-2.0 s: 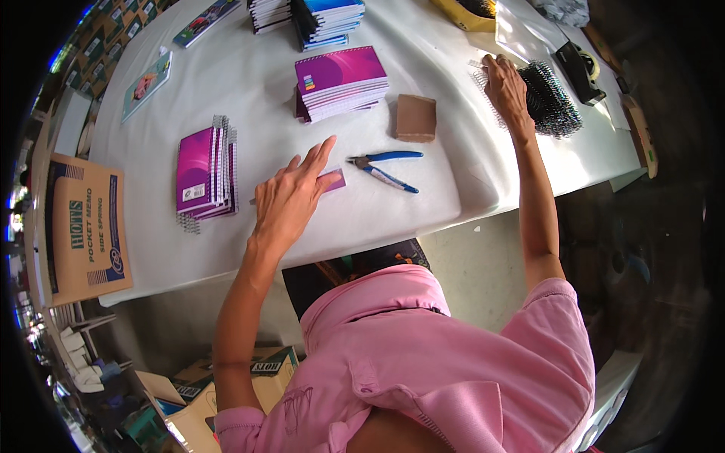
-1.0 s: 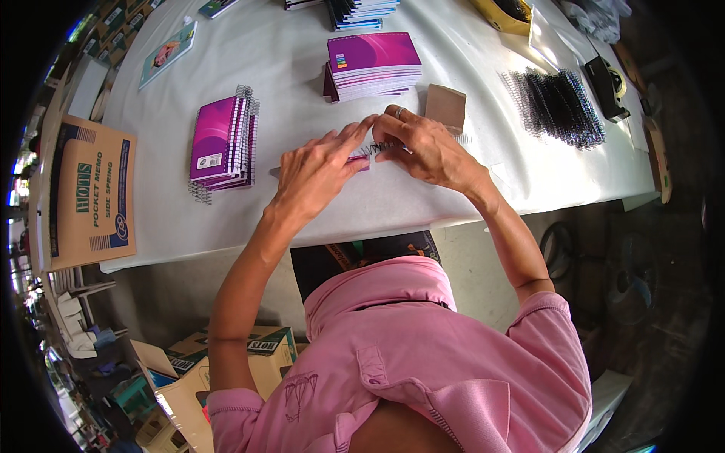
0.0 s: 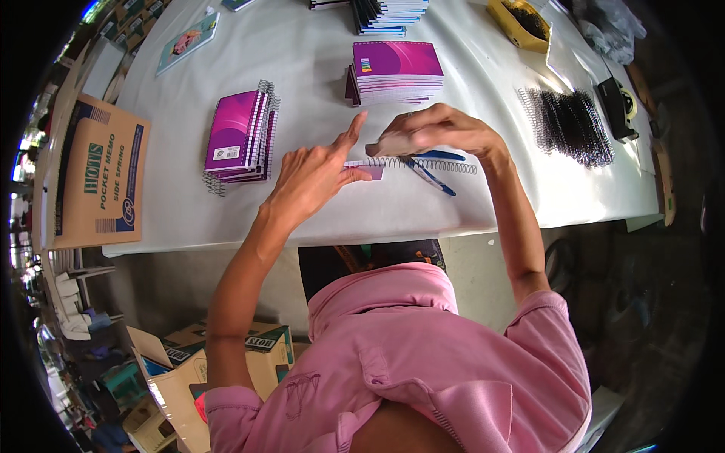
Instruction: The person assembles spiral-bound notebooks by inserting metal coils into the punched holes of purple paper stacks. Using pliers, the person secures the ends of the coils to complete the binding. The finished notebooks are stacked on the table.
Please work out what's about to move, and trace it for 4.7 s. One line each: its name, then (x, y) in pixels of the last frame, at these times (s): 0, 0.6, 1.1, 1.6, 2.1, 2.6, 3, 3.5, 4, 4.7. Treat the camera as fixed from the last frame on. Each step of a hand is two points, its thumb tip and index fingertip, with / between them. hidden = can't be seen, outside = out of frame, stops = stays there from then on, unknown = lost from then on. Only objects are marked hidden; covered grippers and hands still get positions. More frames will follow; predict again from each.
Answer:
purple notebook: (351, 172) (351, 167) (346, 166) (345, 164) (348, 162) (350, 158) (357, 156) (349, 162) (338, 131) (332, 121)
metal spiral coil: (417, 164) (404, 157) (374, 156) (370, 149) (362, 150) (362, 145) (371, 141) (349, 155) (349, 124) (342, 123)
brown rectangular block: (394, 145) (378, 142) (368, 132) (359, 127) (337, 137) (325, 138) (452, 116) (483, 130) stops
blue-handled pliers: (428, 165) (428, 165) (428, 165) (428, 165) (428, 165) (428, 165) (428, 165) (428, 165) (429, 161) (376, 172)
left hand: (368, 179)/(365, 109) (359, 174)/(352, 105) (349, 173)/(340, 107) (341, 166)/(310, 98) (337, 165)/(296, 103) (334, 163)/(293, 105) (332, 161)/(327, 121) (330, 168)/(332, 135) (341, 152)/(331, 117) (334, 150)/(327, 112)
right hand: (402, 149)/(389, 144) (393, 134)/(376, 136) (370, 138)/(363, 136) (374, 115)/(355, 125) (346, 131)/(345, 132) (331, 137)/(335, 136) (454, 127)/(452, 108) (350, 157)/(346, 148) (422, 176)/(423, 150) (384, 172)/(375, 167)

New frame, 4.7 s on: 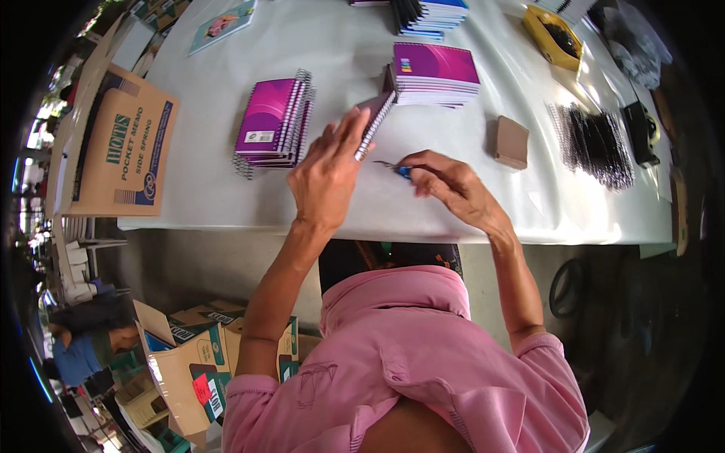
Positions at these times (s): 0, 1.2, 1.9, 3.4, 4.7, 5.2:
purple notebook: (369, 118) (272, 113) (264, 112) stops
purple notebook: (435, 62) (437, 62) (377, 156) (390, 162) (384, 178) (374, 169)
metal spiral coil: (377, 121) (300, 113) (290, 111) stops
metal spiral coil: hidden hidden hidden (445, 152) (446, 179) (426, 165)
brown rectangular block: (511, 143) (511, 143) (511, 143) (511, 143) (511, 133) (417, 145)
blue-handled pliers: (408, 172) (451, 162) stops
left hand: (367, 147)/(366, 108) (266, 117)/(252, 94) (364, 154)/(316, 102) (399, 161)/(406, 127) (403, 194)/(415, 147) (389, 180)/(382, 120)
right hand: (416, 173)/(407, 167) (443, 52)/(464, 49) (390, 154)/(401, 144) (432, 152)/(426, 149) (503, 159)/(493, 129) (434, 140)/(417, 145)

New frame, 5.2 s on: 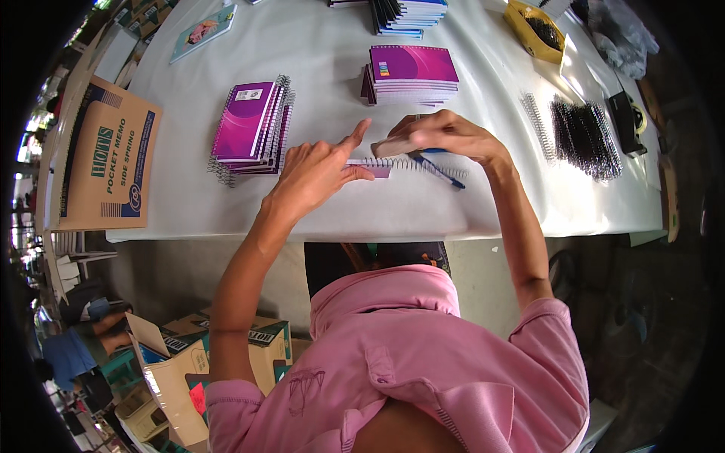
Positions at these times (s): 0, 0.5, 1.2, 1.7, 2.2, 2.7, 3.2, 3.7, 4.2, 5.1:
purple notebook: (356, 171) (357, 164) (354, 161) (358, 161) (342, 131) (349, 128) (298, 96) (251, 108) (242, 117) (242, 117)
purple notebook: (413, 63) (413, 63) (413, 63) (413, 63) (413, 63) (413, 63) (413, 63) (422, 64) (373, 138) (367, 179)
metal spiral coil: (408, 165) (400, 153) (376, 147) (366, 150) (349, 122) (362, 132) (308, 95) (275, 111) (268, 113) (268, 113)
brown rectangular block: (397, 146) (392, 127) (366, 130) (339, 136) (496, 132) stops
blue-handled pliers: (433, 163) (433, 163) (433, 163) (433, 163) (433, 163) (386, 173) (413, 147) (437, 162) stops
left hand: (371, 182)/(363, 121) (363, 172)/(356, 108) (346, 165)/(317, 97) (342, 165)/(310, 104) (340, 146)/(332, 114) (356, 156)/(353, 120) (303, 127)/(294, 86) (272, 148)/(262, 105) (346, 142)/(296, 96) (381, 182)/(389, 144)
right hand: (415, 139)/(398, 145) (402, 123)/(384, 131) (376, 114)/(368, 128) (349, 126)/(350, 129) (452, 153)/(453, 127) (383, 189)/(378, 163) (411, 162)/(407, 150) (444, 58)/(458, 67) (406, 132)/(420, 131) (530, 111)/(539, 109)

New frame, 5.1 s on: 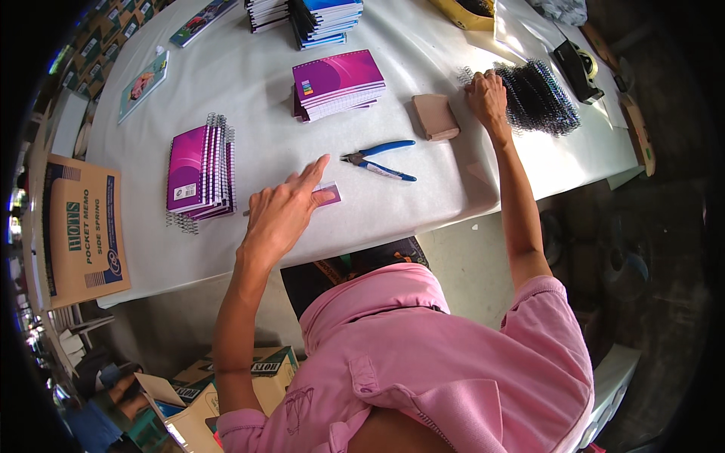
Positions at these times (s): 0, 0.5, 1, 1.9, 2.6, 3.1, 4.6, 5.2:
purple notebook: (314, 198) (314, 197) (314, 197) (311, 198) (310, 206) (301, 198) (296, 191) (301, 189)
metal spiral coil: (470, 84) (370, 164) (362, 161) (354, 175) (366, 209) (351, 180) (316, 174) (308, 178)
brown rectangular block: (436, 117) (436, 117) (436, 117) (436, 117) (434, 117) (328, 170) (286, 166) (271, 170)
left hand: (327, 198)/(326, 159) (320, 194)/(326, 150) (317, 199)/(323, 151) (332, 194)/(330, 150) (327, 220)/(324, 172) (320, 207)/(304, 145) (290, 198)/(255, 137) (288, 195)/(248, 145)
right hand: (467, 84)/(475, 79) (359, 176)/(348, 163) (354, 175)/(340, 169) (356, 181)/(349, 168) (436, 139)/(420, 112) (337, 168)/(328, 167) (295, 163)/(291, 163) (286, 168)/(287, 163)

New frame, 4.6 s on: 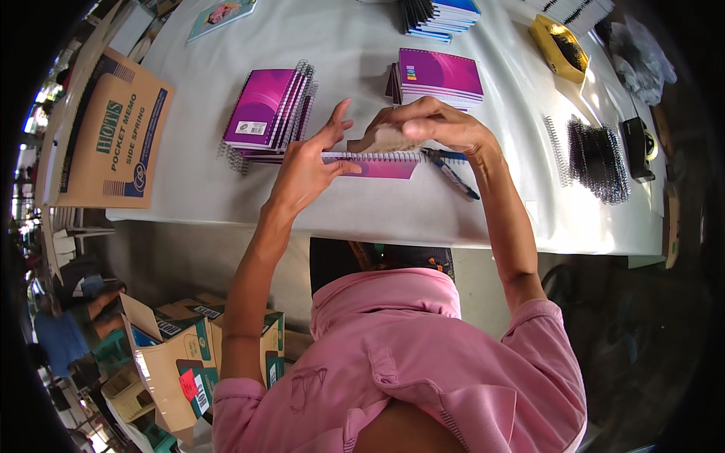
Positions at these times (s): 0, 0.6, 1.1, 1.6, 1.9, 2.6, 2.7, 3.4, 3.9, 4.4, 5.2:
purple notebook: (372, 166) (379, 167) (376, 160) (378, 135) (378, 123) (276, 79) (285, 107) (265, 100) (261, 103) (256, 107) (256, 107)
purple notebook: (439, 71) (439, 71) (439, 71) (439, 71) (439, 71) (439, 71) (439, 71) (439, 71) (458, 67) (385, 160) (390, 162)
metal spiral coil: (397, 157) (387, 158) (381, 146) (387, 129) (383, 129) (278, 69) (295, 107) (293, 105) (288, 105) stops
brown rectangular block: (385, 139) (370, 137) (520, 145) stops
blue-handled pliers: (449, 168) (449, 168) (449, 168) (398, 190) (395, 189) (452, 159) stops
left hand: (361, 171)/(349, 98) (362, 167)/(337, 103) (353, 164)/(358, 124) (366, 166)/(371, 118) (355, 160)/(369, 112) (256, 102)/(260, 61) (250, 118)/(267, 71) (247, 113)/(239, 87) (251, 123)/(244, 83) (372, 165)/(328, 107) (409, 167)/(414, 134)
right hand: (390, 139)/(376, 137) (377, 141)/(372, 136) (468, 164)/(468, 138) (393, 203)/(394, 168) (389, 204)/(387, 187) (440, 105)/(434, 100) (405, 73)/(371, 95) (437, 58)/(456, 50) (471, 66)/(486, 74) (395, 162)/(406, 150) (549, 131)/(559, 126)

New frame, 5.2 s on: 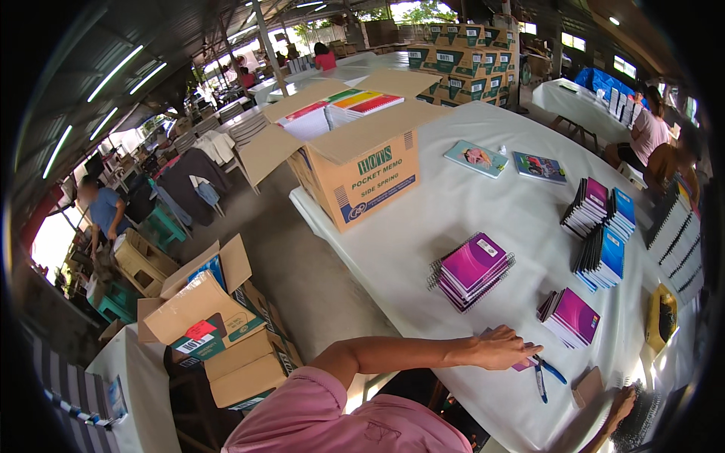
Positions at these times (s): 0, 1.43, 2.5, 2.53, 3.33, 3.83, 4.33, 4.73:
metal spiral coil: hidden hidden hidden hidden (625, 401) (547, 371) (542, 369) (542, 379)
right hand: (616, 390)/(626, 388) (613, 385)/(616, 386) (644, 391)/(637, 400) (646, 391)/(639, 400) (637, 382)/(637, 374) (540, 368)/(543, 359) (536, 370)/(544, 363) (530, 373)/(534, 367)

